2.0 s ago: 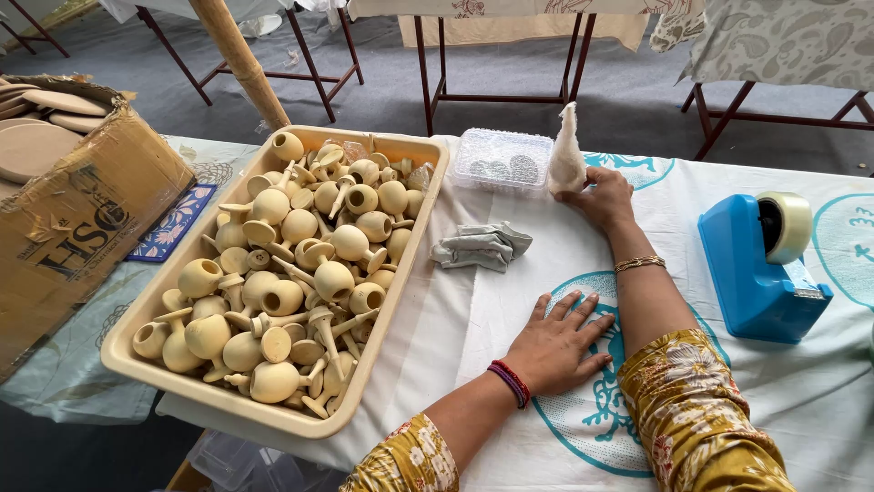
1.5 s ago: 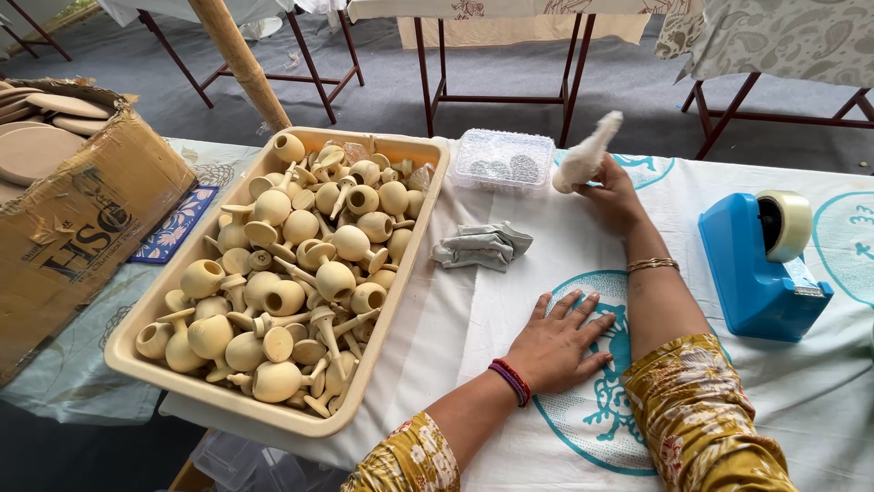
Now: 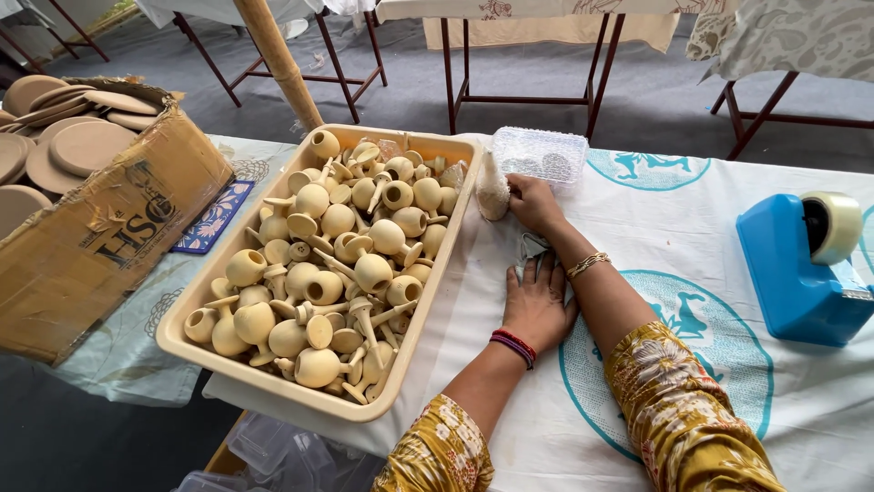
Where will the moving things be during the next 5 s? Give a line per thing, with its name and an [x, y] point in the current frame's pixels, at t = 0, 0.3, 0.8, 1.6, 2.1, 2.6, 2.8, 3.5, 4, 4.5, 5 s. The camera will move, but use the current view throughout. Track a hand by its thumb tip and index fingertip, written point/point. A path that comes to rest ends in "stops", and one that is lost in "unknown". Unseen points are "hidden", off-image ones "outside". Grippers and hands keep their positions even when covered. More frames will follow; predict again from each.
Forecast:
white wrapped cone-shaped figurine: [492, 190] [495, 193] [516, 188] stops
grey cloth rag: [530, 247] [530, 247] [558, 254] [854, 439] [699, 315] [652, 278] [757, 297] [717, 273] [696, 281] [707, 276] [754, 287]
carved wooden printing block: hidden hidden hidden hidden outside [716, 248] hidden hidden hidden hidden hidden
left hand: [575, 296]/[558, 257] [578, 297]/[560, 258] [569, 289]/[556, 253] [691, 365]/[698, 338] [611, 257]/[613, 253] [605, 256]/[614, 235] [667, 282]/[688, 240] [618, 250]/[609, 214] [608, 252]/[596, 216] [612, 252]/[603, 216] [644, 260]/[629, 221]
right hand: [511, 193]/[503, 180] [516, 192]/[508, 178] [594, 266]/[599, 235] outside outside [743, 243]/[707, 246] [683, 259]/[657, 252] [636, 272]/[620, 249] [626, 279]/[614, 254] [636, 280]/[626, 251] [660, 272]/[653, 241]

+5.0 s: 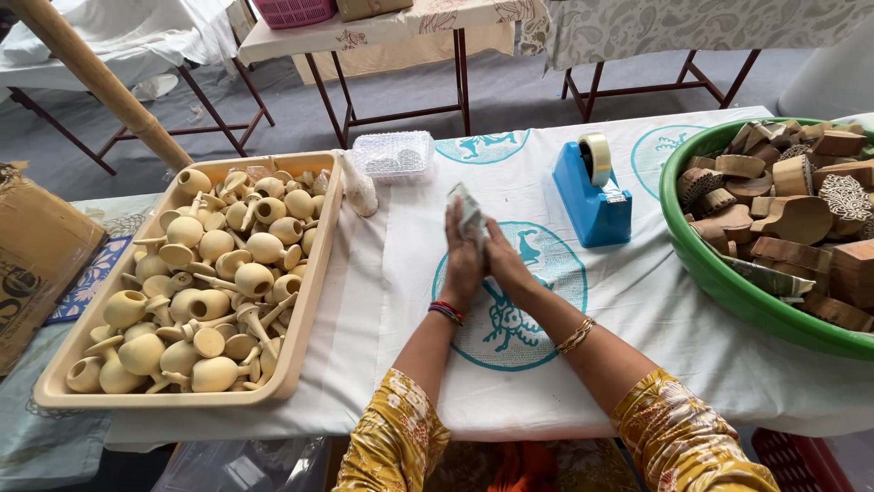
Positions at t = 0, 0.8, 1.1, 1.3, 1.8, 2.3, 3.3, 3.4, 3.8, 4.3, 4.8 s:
grey cloth rag: [467, 213] [446, 218] [477, 213] [460, 231] [456, 236] [465, 237] [488, 237] [465, 244] [483, 241] [458, 224] [459, 225]
carved wooden printing block: hidden [461, 245] [464, 241] [466, 238] [472, 230] [485, 228] [502, 217] [473, 226] [501, 220] hidden hidden
left hand: [469, 225]/[456, 198] [437, 218]/[441, 197] [484, 232]/[485, 207] [448, 224]/[460, 237] [438, 221]/[464, 229] [456, 222]/[469, 232] [481, 228]/[483, 203] [450, 220]/[466, 201] [459, 220]/[468, 196] [454, 218]/[443, 193] [448, 217]/[445, 197]
right hand: [487, 232]/[482, 210] [465, 245]/[457, 231] [489, 231]/[481, 217] [464, 253]/[458, 240] [469, 243]/[471, 224] [474, 233]/[480, 228] [501, 221]/[500, 202] [481, 240]/[475, 215] [490, 233]/[479, 208] [472, 257]/[462, 249] [468, 246]/[459, 235]

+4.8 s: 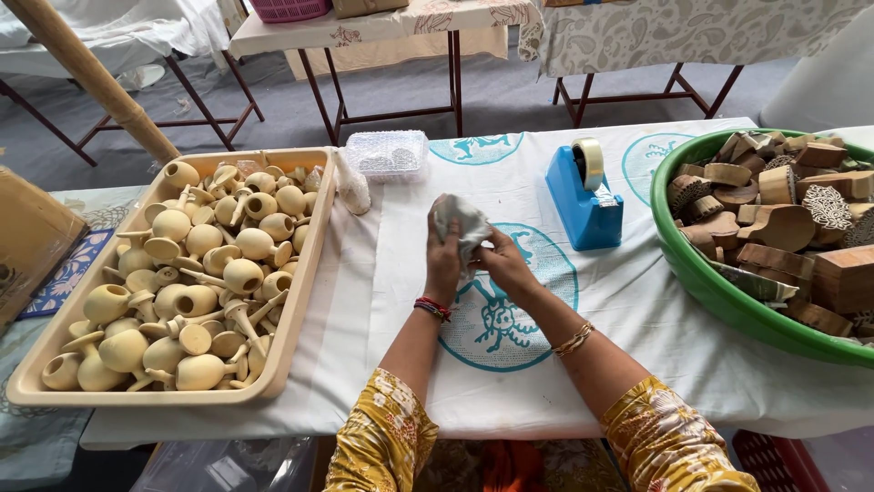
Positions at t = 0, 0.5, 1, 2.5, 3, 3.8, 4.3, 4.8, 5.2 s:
grey cloth rag: [460, 225] [465, 225] [465, 228] [464, 230] [458, 231] [445, 233] [444, 218] [448, 216] [466, 223]
left hand: [450, 217]/[446, 197] [465, 219]/[457, 201] [451, 214]/[457, 198] [455, 219]/[472, 232] [455, 222]/[461, 226] [424, 216]/[444, 233] [444, 221]/[462, 210] [455, 224]/[447, 195] [453, 220]/[462, 227]
right hand: [469, 247]/[460, 235] [470, 249]/[466, 222] [473, 249]/[470, 230] [473, 241]/[465, 218] [464, 260]/[464, 243] [458, 262]/[464, 243] [478, 237]/[464, 220] [463, 248]/[449, 242] [469, 242]/[453, 244]

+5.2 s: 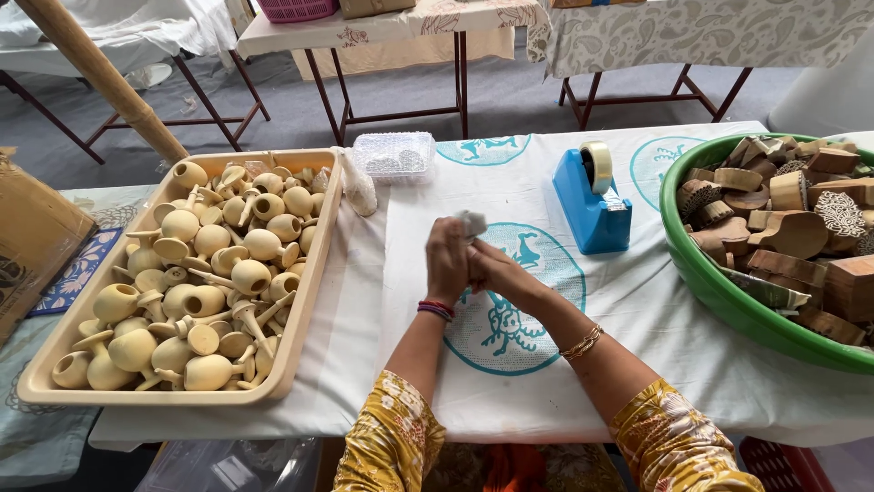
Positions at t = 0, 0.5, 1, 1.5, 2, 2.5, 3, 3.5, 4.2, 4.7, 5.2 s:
grey cloth rag: [470, 224] [473, 216] [475, 226] [471, 230] [456, 242] [467, 251] [472, 251] [453, 237] [454, 232] [491, 223] [456, 208]
carved wooden printing block: [490, 238] [498, 236] [490, 242] [491, 243] [493, 244] [505, 273] stops
carved wooden printing block: hidden hidden hidden hidden hidden hidden hidden [523, 218] [471, 241] [502, 214] [478, 227]
left hand: [458, 221]/[465, 228] [474, 230]/[481, 213] [472, 227]/[472, 215] [472, 231]/[473, 226] [451, 234]/[449, 234] [453, 228]/[454, 232] [462, 225]/[462, 235] [465, 222]/[464, 229] [445, 219]/[457, 221] [499, 237]/[493, 209] [452, 225]/[468, 211]
right hand: [473, 243]/[456, 244] [482, 252]/[491, 224] [475, 258]/[481, 233] [480, 259]/[488, 233] [485, 262]/[496, 236] [621, 190]/[622, 177] [696, 194]/[716, 170] [525, 213]/[529, 205] [484, 228]/[464, 227] [530, 209]/[505, 196] [473, 241]/[473, 207]

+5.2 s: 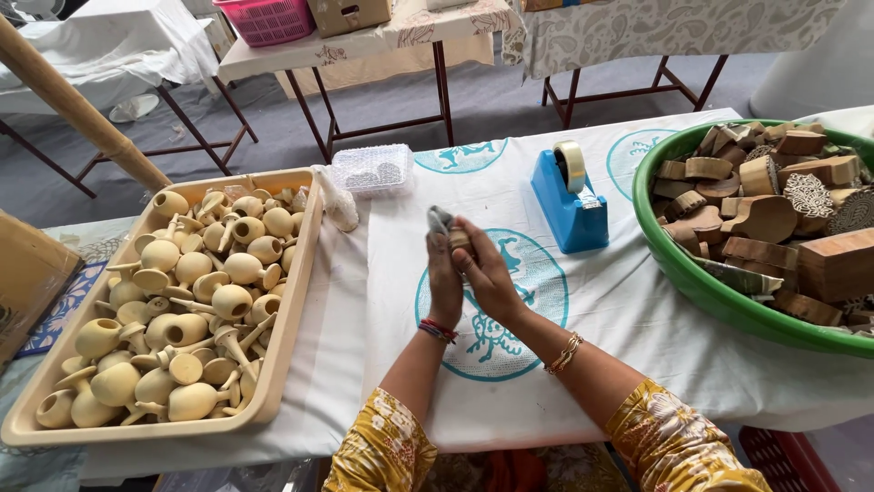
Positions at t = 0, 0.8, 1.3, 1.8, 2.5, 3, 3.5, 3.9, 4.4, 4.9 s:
grey cloth rag: [438, 221] [488, 242] [447, 229] [445, 230] [443, 230] [451, 238] [460, 241] [468, 241] stops
carved wooden printing block: [459, 239] [500, 214] [464, 243] [464, 239] [458, 251] [473, 236] [485, 225] [495, 220] stops
left hand: [434, 239]/[451, 223] [481, 250]/[494, 231] [448, 240]/[458, 219] [436, 235]/[454, 213] [429, 230]/[458, 225] [442, 232]/[467, 229] [449, 234]/[474, 236] stops
right hand: [454, 254]/[453, 220] [496, 223]/[495, 197] [461, 254]/[460, 222] [464, 259]/[465, 222] [452, 277]/[448, 229] [466, 262]/[471, 209] [474, 250]/[487, 197] [479, 250]/[490, 197] [483, 246]/[487, 196] [491, 245]/[490, 192]

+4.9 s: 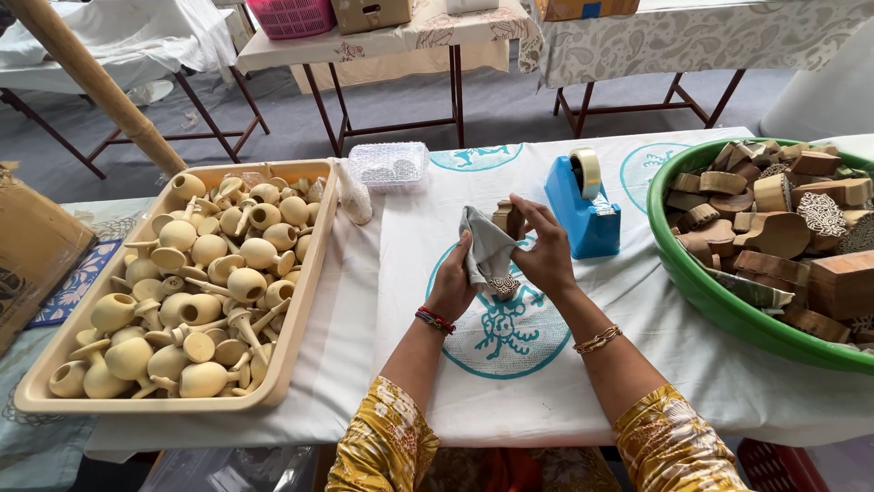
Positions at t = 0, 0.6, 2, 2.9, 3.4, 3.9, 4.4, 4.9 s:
grey cloth rag: [485, 243] [481, 243] [475, 246] [476, 238] [474, 238] [475, 242] [461, 244] [462, 241]
carved wooden printing block: [508, 219] [502, 222] [495, 242] [500, 238] [497, 228] hidden hidden hidden
left hand: [462, 233]/[490, 237] [460, 234]/[489, 236] [458, 231]/[487, 230] [484, 242]/[494, 243] [487, 243]/[488, 242] [491, 251]/[491, 243] [477, 243]/[479, 240] [477, 240]/[478, 241]
right hand: [503, 246]/[505, 194] [498, 253]/[500, 201] [481, 277]/[479, 225] [484, 269]/[484, 221] [490, 261]/[490, 211] [482, 275]/[483, 223] [473, 281]/[474, 230] [472, 271]/[481, 222]

